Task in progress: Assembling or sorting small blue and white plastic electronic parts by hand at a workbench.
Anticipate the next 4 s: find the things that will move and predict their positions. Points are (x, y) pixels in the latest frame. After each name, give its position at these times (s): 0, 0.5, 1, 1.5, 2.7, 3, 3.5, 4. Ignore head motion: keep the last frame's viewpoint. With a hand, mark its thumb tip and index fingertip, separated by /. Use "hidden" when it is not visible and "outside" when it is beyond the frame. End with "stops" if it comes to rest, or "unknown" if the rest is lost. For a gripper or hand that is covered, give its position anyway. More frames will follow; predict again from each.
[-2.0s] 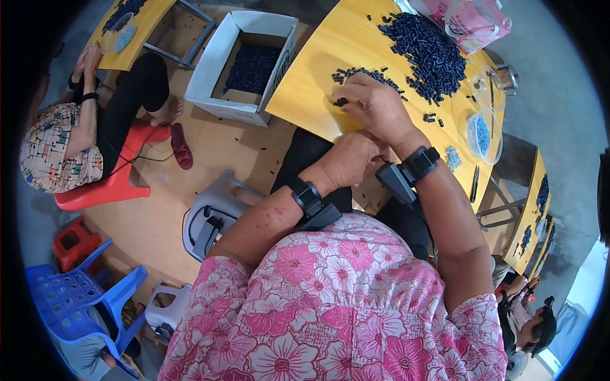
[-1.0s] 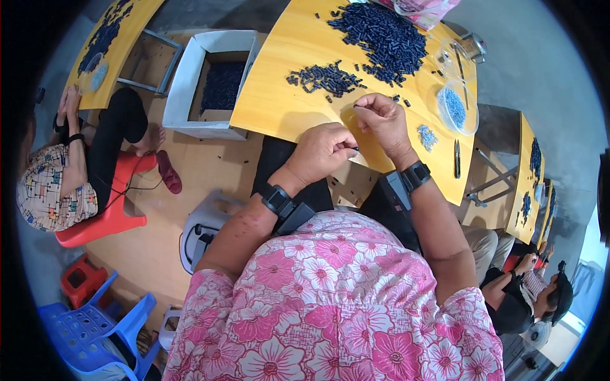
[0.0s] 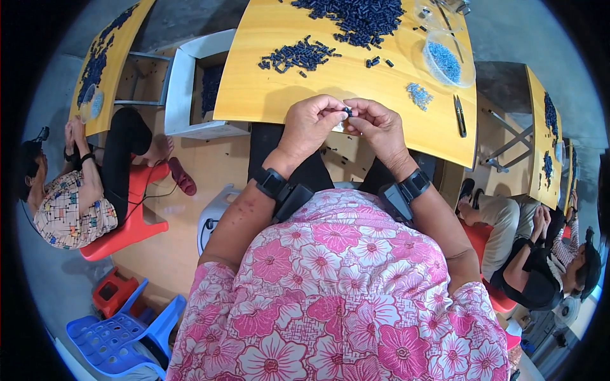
right hand: (351, 120)/(346, 108) (361, 107)/(354, 100) (359, 109)/(352, 102) (359, 111)/(351, 104) (357, 114)/(351, 105) (358, 112)/(351, 105) stops

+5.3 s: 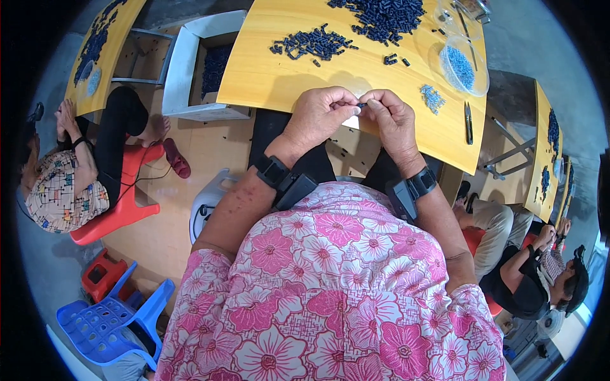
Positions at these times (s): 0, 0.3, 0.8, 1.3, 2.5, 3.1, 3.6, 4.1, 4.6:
small dark blue plastic cap: (362, 105) (361, 106) (360, 102) (359, 98) (361, 100) (376, 124) (378, 124) (375, 105) (367, 105)
left hand: (356, 111)/(354, 106) (356, 112)/(353, 107) (353, 110)/(350, 106) (350, 103)/(352, 103) (358, 105)/(352, 107) (360, 108)/(356, 100) (376, 129)/(378, 123) (368, 108)/(367, 102) (361, 105)/(361, 99)
right hand: (370, 103)/(362, 102) (367, 105)/(363, 100) (359, 114)/(358, 103) (360, 108)/(358, 95) (363, 107)/(361, 98) (388, 100)/(382, 92) (397, 99)/(392, 89) (378, 107)/(376, 96) (374, 103)/(371, 96)

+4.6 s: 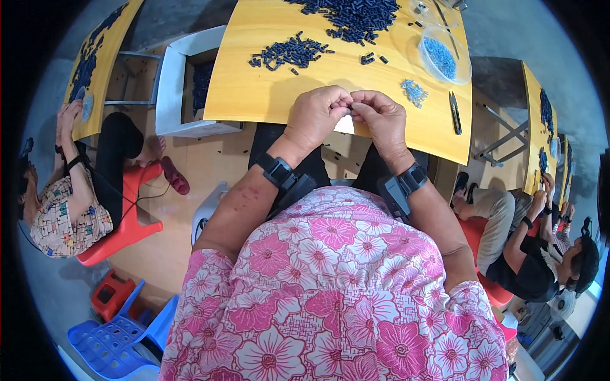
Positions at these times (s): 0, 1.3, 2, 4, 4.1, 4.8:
left hand: (344, 108)/(343, 101) (342, 111)/(341, 106) (344, 114)/(340, 110) (359, 128)/(365, 126) (356, 128)/(363, 126) (329, 115)/(333, 111)
right hand: (356, 104)/(353, 97) (351, 102)/(350, 96) (345, 109)/(347, 108) (409, 131)/(409, 116) (427, 132)/(429, 117) (460, 125)/(463, 116)

